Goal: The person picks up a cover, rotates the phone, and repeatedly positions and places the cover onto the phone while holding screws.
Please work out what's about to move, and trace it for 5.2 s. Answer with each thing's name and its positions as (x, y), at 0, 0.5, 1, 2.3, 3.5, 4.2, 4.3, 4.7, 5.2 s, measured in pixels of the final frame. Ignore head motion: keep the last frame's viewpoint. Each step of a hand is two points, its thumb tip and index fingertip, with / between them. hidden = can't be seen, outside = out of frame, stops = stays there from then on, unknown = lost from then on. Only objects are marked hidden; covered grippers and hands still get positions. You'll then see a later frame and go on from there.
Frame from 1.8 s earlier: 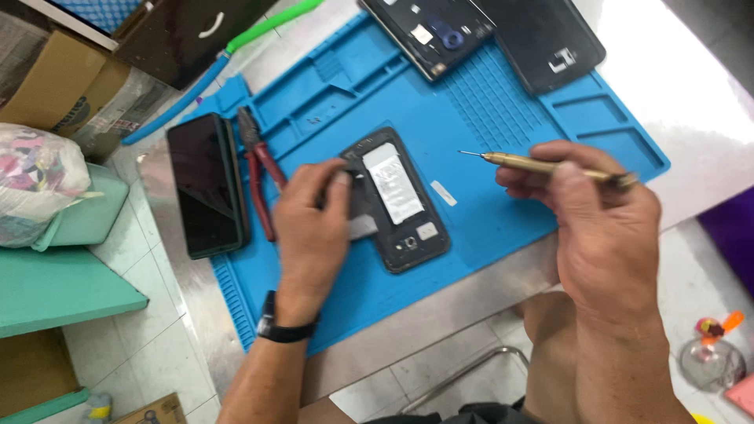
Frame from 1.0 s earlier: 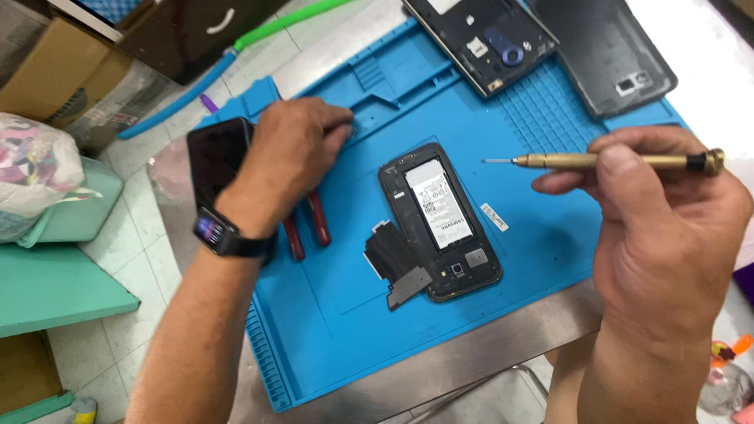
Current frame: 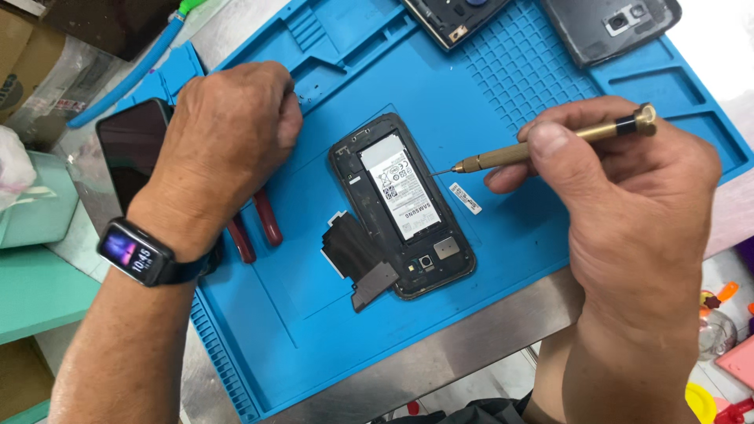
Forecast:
thin black inner cover sheet: (358, 259) (358, 259) (358, 259) (354, 260) (321, 207) (372, 206) (371, 207) (379, 191) (373, 165)
brass precision screwdriver: (544, 145) (539, 147) (540, 148) (543, 140) (508, 245) (529, 233) stops
left hand: (284, 96)/(273, 113) (285, 85)/(278, 101) (294, 89)/(278, 114) (347, 262)/(348, 193) (320, 187)/(315, 167) (372, 239)/(344, 169) (379, 261)/(344, 179) (397, 229)/(352, 178) (461, 275)/(408, 196)
right hand: (536, 128)/(528, 134) (531, 128)/(525, 133) (532, 128)/(524, 131) (538, 117)/(529, 129) (479, 176)/(500, 256) (502, 160)/(487, 221) (502, 160)/(523, 233) stops

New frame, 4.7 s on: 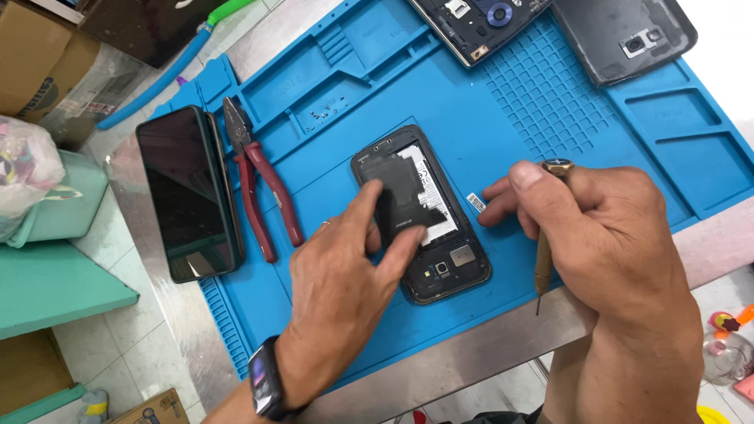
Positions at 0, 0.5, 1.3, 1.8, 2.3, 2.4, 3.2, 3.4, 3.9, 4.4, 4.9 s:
thin black inner cover sheet: (401, 198) (397, 173) (393, 182) (399, 193) (406, 197) (406, 197) (406, 197) (406, 197) (415, 196) (415, 202) (414, 196)
brass precision screwdriver: (545, 240) (550, 239) (550, 238) (550, 238) (552, 238) (563, 227) (556, 227) (567, 230) (593, 241) (565, 240) (550, 230)
left hand: (417, 235)/(376, 185) (480, 282)/(430, 204) (501, 300)/(437, 212) (514, 312)/(450, 219) (553, 353)/(512, 266) (575, 387)/(580, 333) (634, 351)/(611, 370) (476, 286)/(476, 263) (474, 301)/(460, 236) (408, 253)/(378, 206) (431, 237)/(386, 158)
right hand: (521, 169)/(536, 242) (524, 170)/(541, 242) (527, 168)/(546, 241) (527, 168)/(538, 243) (532, 162)/(546, 236) (545, 151)/(556, 235) (541, 147)/(552, 234) (550, 154)/(562, 239) (576, 166)/(585, 246) (517, 214)/(489, 222) (511, 227)/(561, 277)

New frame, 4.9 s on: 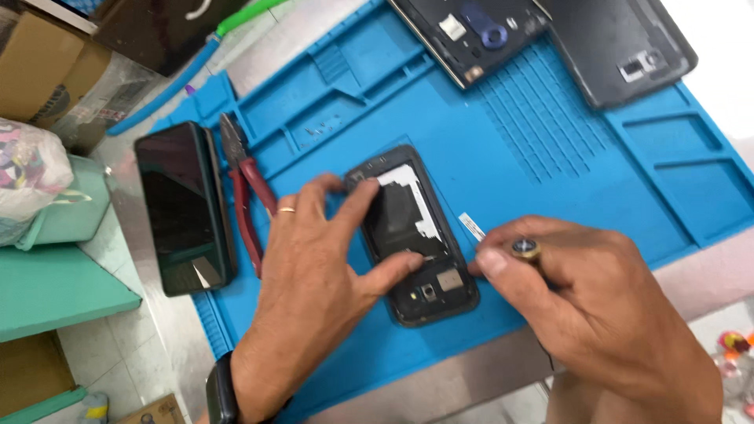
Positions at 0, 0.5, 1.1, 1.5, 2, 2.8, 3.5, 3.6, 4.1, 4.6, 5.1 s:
thin black inner cover sheet: (397, 221) (387, 214) (371, 211) (351, 218) (397, 237) (401, 241) (401, 241) (402, 242) (557, 368) (531, 320) (553, 352)
brass precision screwdriver: (533, 261) (539, 285) (534, 297) (535, 287) (526, 233) (529, 256) (530, 260) (530, 262) (673, 255) (692, 274) (676, 284)
left hand: (415, 261)/(371, 181) (393, 226)/(353, 161) (387, 222)/(349, 166) (329, 186)/(335, 179) (350, 215)/(354, 198) (362, 211)/(366, 196) (361, 213)/(365, 198) (363, 213)/(366, 198) (524, 404)/(551, 340) (518, 353)/(519, 369) (524, 384)/(532, 383)
right hand: (492, 257)/(544, 310) (508, 222)/(528, 292) (506, 215)/(527, 291) (511, 206)/(530, 285) (497, 234)/(511, 294) (477, 256)/(533, 312) (477, 255)/(534, 310) (477, 255)/(536, 311) (585, 261)/(582, 265) (640, 334)/(605, 296) (602, 301)/(598, 290)

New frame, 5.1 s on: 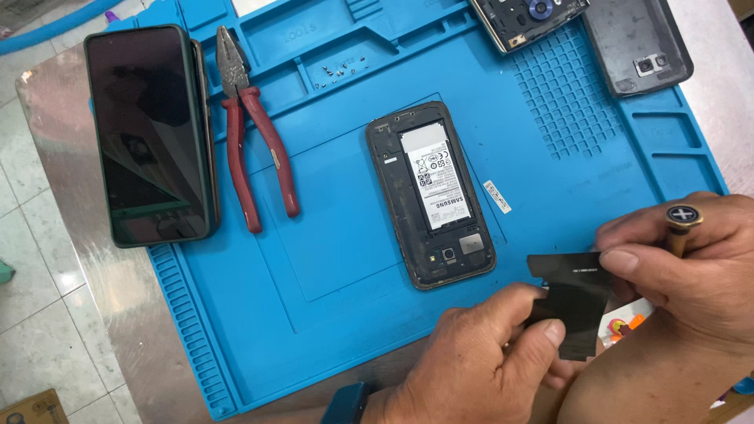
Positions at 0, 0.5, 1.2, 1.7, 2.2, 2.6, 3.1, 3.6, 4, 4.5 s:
thin black inner cover sheet: (571, 299) (593, 178) (737, 142) (645, 137) (578, 141) (422, 182) (341, 227) (361, 226) (367, 225) (372, 222)
opened Samsung phone with white battery: (431, 196) (431, 196) (446, 217) (421, 206) (430, 215) stops
brass precision screwdriver: (676, 239) (738, 200) outside (745, 213) (702, 193) (612, 188) (581, 211) (561, 213) stops
left hand: (550, 327)/(549, 329) (406, 190)/(485, 143) (405, 232)/(498, 177) (464, 244)/(415, 153) (380, 178)/(355, 130) (384, 168)/(398, 128) (308, 191)/(338, 159) (333, 211)/(347, 170) (339, 204)/(355, 169) (340, 200)/(364, 167)
right hand: (608, 256)/(603, 248) (660, 219)/(674, 227) outside (711, 167)/(716, 172) (635, 181)/(637, 175) (542, 188)/(524, 192) (518, 197)/(512, 188) (493, 200)/(502, 180) (492, 209)/(501, 188) (488, 210)/(497, 195)

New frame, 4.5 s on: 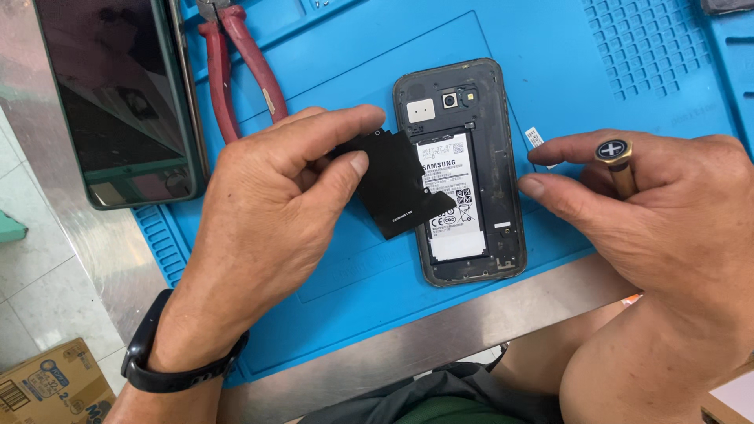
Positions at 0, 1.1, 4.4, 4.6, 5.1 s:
thin black inner cover sheet: (395, 184) (422, 194) (440, 162) (463, 170) (462, 165)
brass precision screwdriver: (622, 177) (586, 188) hidden (590, 242) (558, 215)
left hand: (357, 156)/(386, 115) (397, 159)/(412, 86) (432, 227)/(444, 173) (452, 240)/(446, 141) (432, 282)/(440, 135)
right hand: (532, 168)/(544, 150) (517, 190)/(521, 168) (686, 263)/(701, 226) (506, 223)/(534, 167) (492, 219)/(511, 167)

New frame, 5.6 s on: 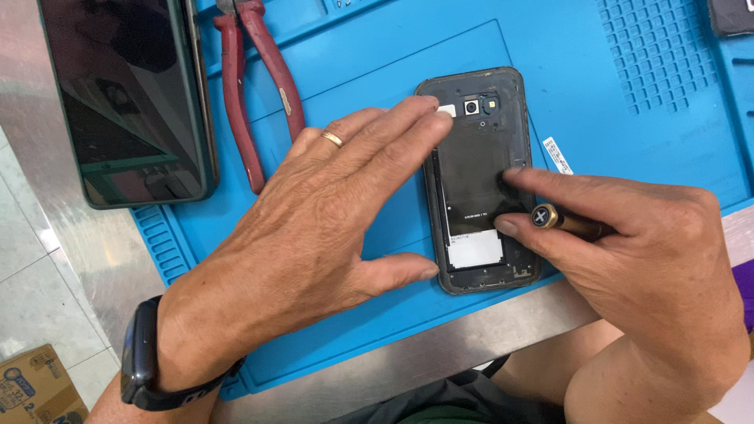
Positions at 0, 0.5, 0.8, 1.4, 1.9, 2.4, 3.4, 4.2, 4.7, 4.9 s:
thin black inner cover sheet: (474, 174) (473, 161) (476, 160) (479, 168) (471, 183) (472, 200) (461, 175) (472, 160) (478, 170) (480, 178)
brass precision screwdriver: (575, 224) (572, 213) (565, 212) (712, 199) (648, 181) (623, 193) (596, 217) (591, 214) (586, 212) (580, 213)
left hand: (431, 280)/(444, 122) (427, 280)/(457, 141) (475, 210)/(460, 89) (468, 215)/(476, 129) (457, 217)/(476, 160) (452, 245)/(477, 154) (513, 353)/(509, 231) (492, 296)/(474, 188) (476, 230)/(475, 118) (471, 237)/(475, 126)
right hand: (506, 223)/(520, 176) (511, 207)/(529, 161) (508, 205)/(526, 161) (695, 137)/(617, 140) (574, 169)/(575, 147) (546, 197)/(566, 156) (542, 215)/(555, 163) (541, 215)/(554, 164) (538, 212)/(551, 167) (537, 215)/(547, 168)

